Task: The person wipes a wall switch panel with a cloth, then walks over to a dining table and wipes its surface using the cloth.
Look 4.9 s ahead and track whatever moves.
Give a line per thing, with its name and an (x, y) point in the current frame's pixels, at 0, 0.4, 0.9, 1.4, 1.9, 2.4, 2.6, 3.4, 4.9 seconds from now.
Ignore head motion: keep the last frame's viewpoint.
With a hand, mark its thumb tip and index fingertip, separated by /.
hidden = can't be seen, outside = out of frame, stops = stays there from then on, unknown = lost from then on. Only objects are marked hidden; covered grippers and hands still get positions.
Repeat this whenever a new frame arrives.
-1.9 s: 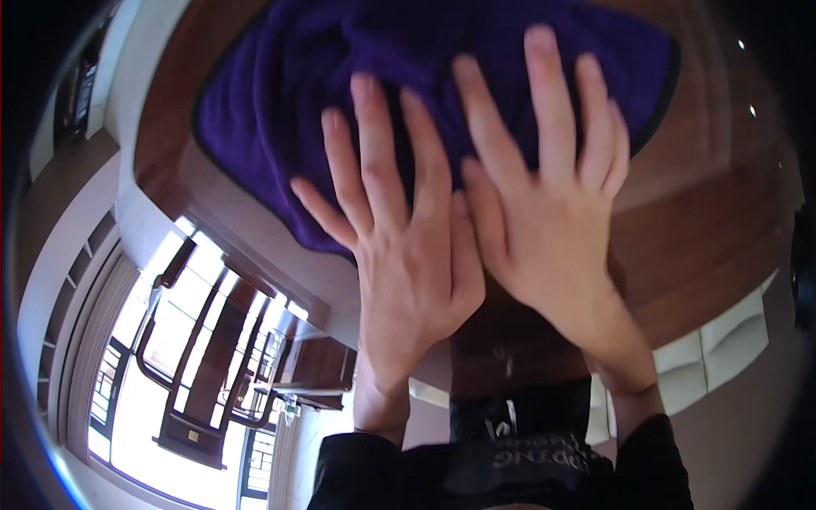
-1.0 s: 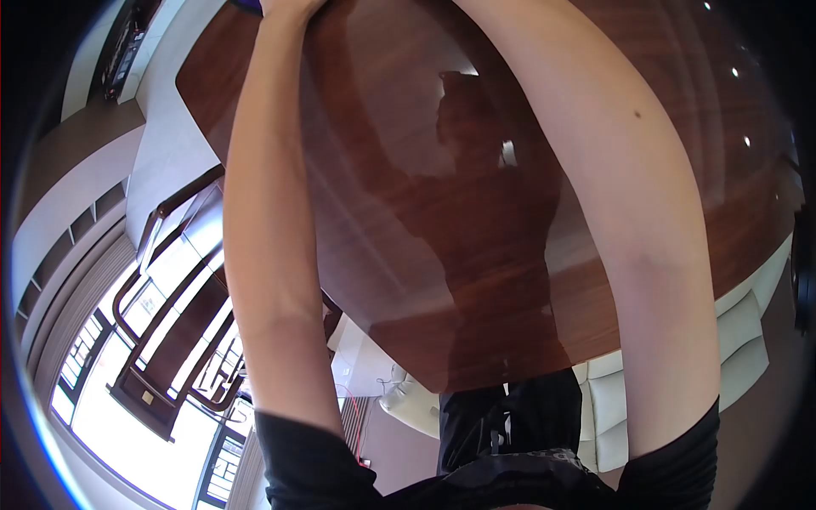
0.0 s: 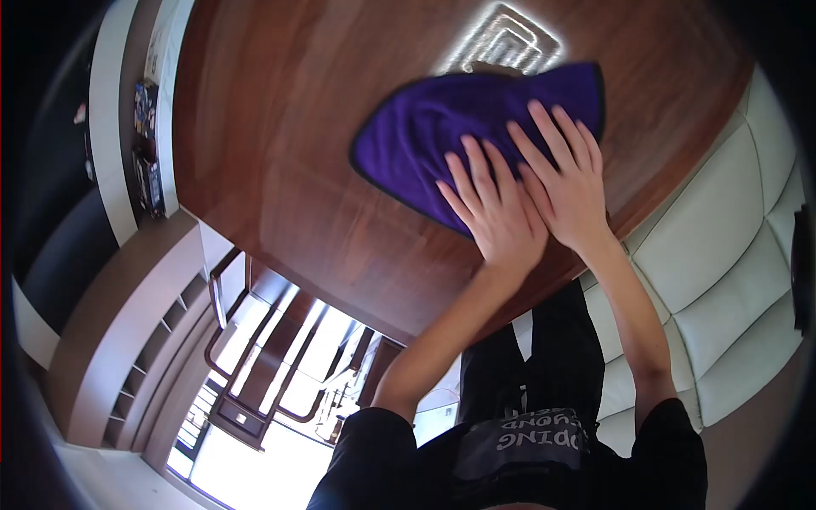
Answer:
purple cleaning cloth: (474, 138) (567, 206) (485, 91) (127, 65) (128, 39) (133, 93) (166, 294) hidden hidden
left hand: (521, 188)/(486, 146) (589, 267)/(582, 230) (527, 162)/(513, 112) (260, 13)/(233, 8) (232, 3)/(210, 1) (276, 43)/(244, 32) (358, 149)/(312, 119) (460, 355)/(447, 341) unknown
right hand: (530, 168)/(516, 128) (601, 250)/(604, 217) (539, 127)/(535, 79) (254, 1)/outside outside (272, 29)/(259, 6) (349, 134)/(329, 91) unknown

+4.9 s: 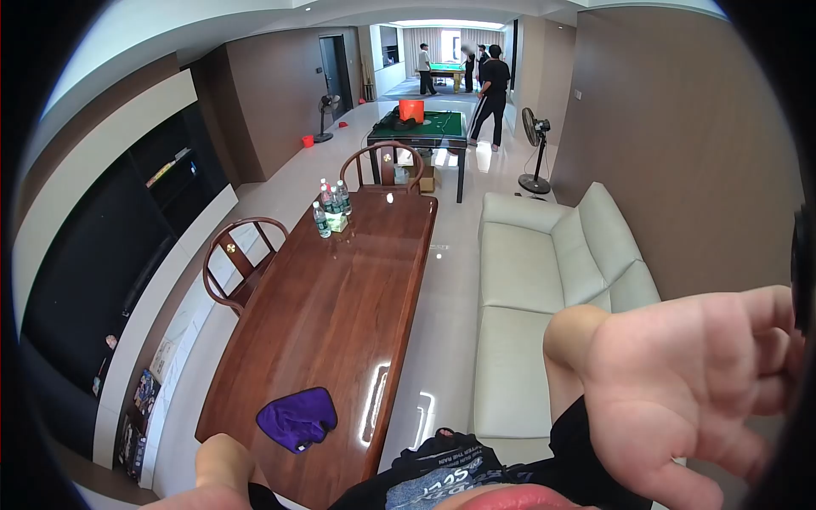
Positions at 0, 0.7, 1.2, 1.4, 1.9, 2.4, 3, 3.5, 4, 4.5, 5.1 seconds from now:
purple cleaning cloth: (298, 418) (296, 416) (298, 419) (298, 419) (298, 419) (298, 419) (298, 419) (298, 419) (302, 418) (324, 413) (331, 418)

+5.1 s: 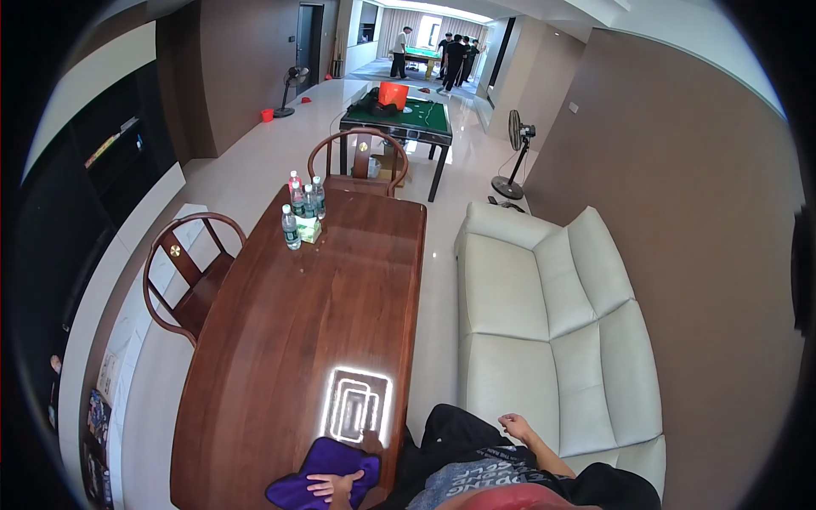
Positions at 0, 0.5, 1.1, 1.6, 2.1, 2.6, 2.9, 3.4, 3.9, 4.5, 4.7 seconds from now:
purple cleaning cloth: (325, 477) (332, 467) (352, 453) (359, 442) (361, 444) (351, 444) (327, 436) (275, 422) (252, 413) (232, 403) (226, 400)
left hand: (363, 468)/(331, 477) (378, 455)/(333, 457) (397, 450)/(348, 447) (404, 442)/(352, 437) (406, 436)/(363, 421) (354, 451)/(330, 458) unknown
right hand: (499, 420)/(501, 421) (494, 410)/(496, 411) (502, 431)/(505, 433) (494, 419)/(497, 420) (432, 422)/(429, 416) (360, 441)/(350, 422) (333, 429)/(324, 413) (276, 413)/(265, 397) (251, 405)/(240, 389) (229, 395)/(220, 380) (223, 393)/(213, 378)

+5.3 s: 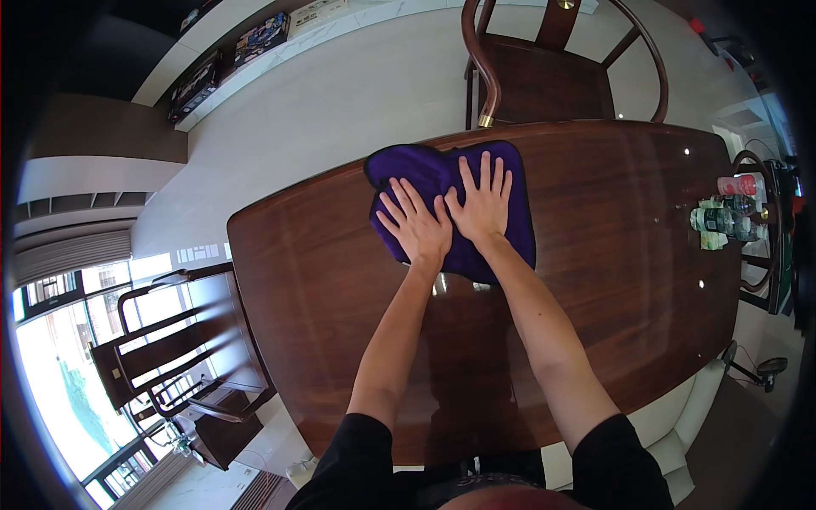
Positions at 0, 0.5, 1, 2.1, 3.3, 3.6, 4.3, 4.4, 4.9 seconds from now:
purple cleaning cloth: (453, 208) (448, 187) (452, 180) (483, 253) (531, 349) (535, 399) (533, 397) (535, 381) (537, 317)
left hand: (437, 198)/(402, 180) (432, 171)/(397, 156) (431, 155)/(398, 139) (465, 216)/(437, 193) (524, 348)/(503, 327) (526, 409)/(509, 393) (525, 404)/(513, 387) (527, 387)/(513, 369) (529, 319)/(513, 294)

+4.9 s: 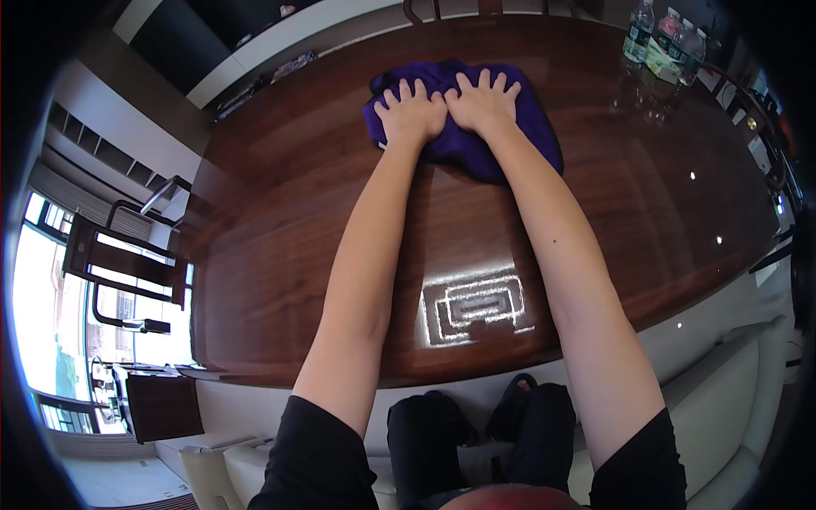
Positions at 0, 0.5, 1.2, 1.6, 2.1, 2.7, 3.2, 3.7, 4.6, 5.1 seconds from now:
purple cleaning cloth: (462, 119) (479, 161) (569, 243) (676, 212) (701, 196) (693, 246) (630, 320) (280, 357) (228, 317) (327, 298)
left hand: (436, 93)/(414, 78) (451, 140)/(419, 114) (545, 233)/(503, 192) (673, 194)/(648, 155) (701, 174)/(680, 139) (702, 237)/(686, 195) (629, 330)/(630, 291) (251, 367)/(232, 351) (204, 326)/(190, 316) (296, 315)/(274, 294)
right hand: (453, 92)/(464, 72) (477, 145)/(492, 114) (575, 231)/(605, 184) (688, 198)/(704, 178) (713, 180)/(719, 168) (711, 241)/(721, 221) (637, 316)/(656, 277) (278, 346)/(279, 310) (208, 327)/(206, 297) (300, 300)/(310, 246)

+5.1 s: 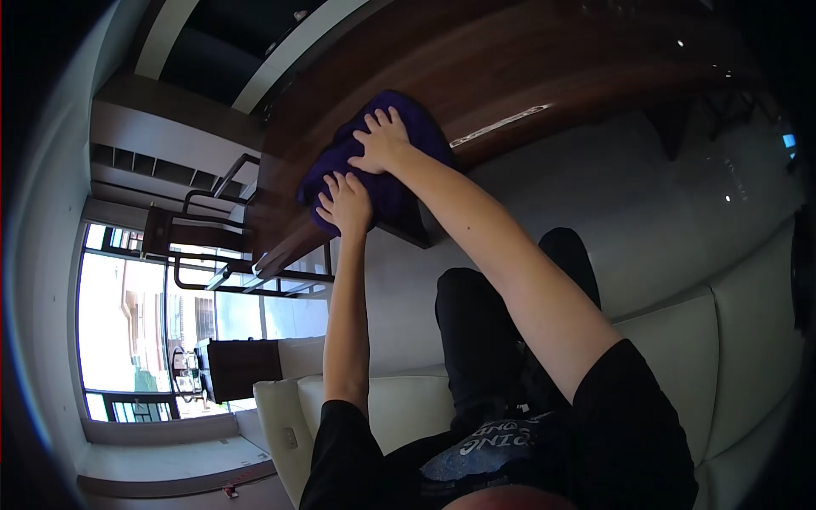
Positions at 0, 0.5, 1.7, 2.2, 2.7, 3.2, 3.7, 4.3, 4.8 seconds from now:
purple cleaning cloth: (374, 163) (546, 67) (536, 13) (538, 24) (539, 36) (553, 73) (540, 101) (363, 167) (340, 166)
left hand: (351, 176)/(335, 173) (526, 62)/(494, 50) outside unknown
right hand: (353, 162)/(357, 130) (536, 50)/(551, 25) outside unknown

